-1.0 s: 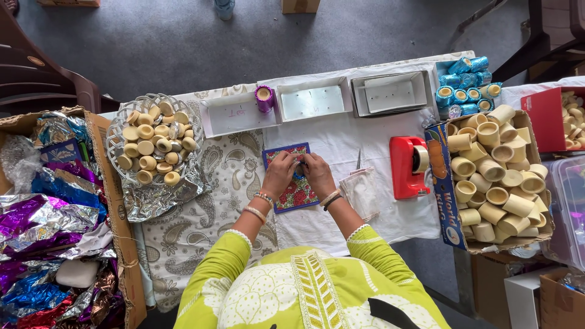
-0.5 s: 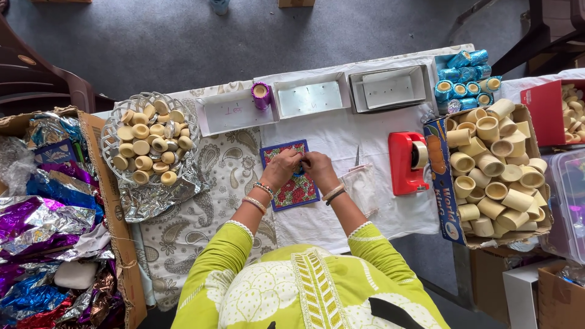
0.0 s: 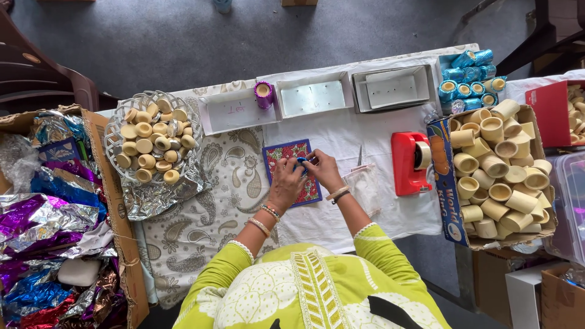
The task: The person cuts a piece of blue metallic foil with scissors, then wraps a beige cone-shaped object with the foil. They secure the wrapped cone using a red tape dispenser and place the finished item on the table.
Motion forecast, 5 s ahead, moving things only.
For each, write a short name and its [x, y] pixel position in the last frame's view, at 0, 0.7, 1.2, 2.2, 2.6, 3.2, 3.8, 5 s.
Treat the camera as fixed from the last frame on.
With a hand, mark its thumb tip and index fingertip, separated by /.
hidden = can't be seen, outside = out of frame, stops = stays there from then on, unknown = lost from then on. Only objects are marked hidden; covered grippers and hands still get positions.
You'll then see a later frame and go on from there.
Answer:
left hand: [305, 179]/[302, 170] [296, 175]/[298, 168] [297, 167]/[296, 162] [299, 161]/[300, 157] [298, 162]/[299, 158] [287, 160]/[285, 157] [295, 164]/[293, 159] [295, 172]/[298, 164]
right hand: [306, 162]/[309, 158] [309, 171]/[304, 166] [308, 171]/[303, 169] [309, 167]/[302, 165] [307, 170]/[301, 167] [308, 163]/[305, 156] [299, 158]/[300, 155] [309, 169]/[305, 163]

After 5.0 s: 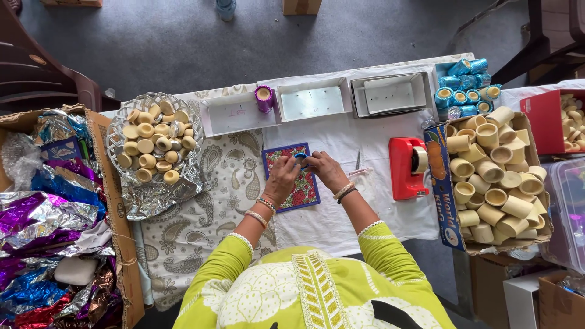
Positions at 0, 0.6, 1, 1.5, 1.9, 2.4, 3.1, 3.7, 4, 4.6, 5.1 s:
blue foil-wrapped cone: [300, 159] [301, 159] [302, 157] [299, 158] [297, 161] [298, 164] [302, 163] [302, 164] [302, 165] [306, 171] [305, 169]
right hand: [308, 169]/[304, 163] [372, 170]/[373, 165] [426, 181]/[428, 179] [425, 184]/[427, 183] [421, 192]/[424, 192] [395, 204]/[395, 204] [304, 165]/[307, 164] [303, 170]/[306, 165] [305, 174]/[306, 169] [307, 179]/[305, 174] [306, 181]/[305, 174]

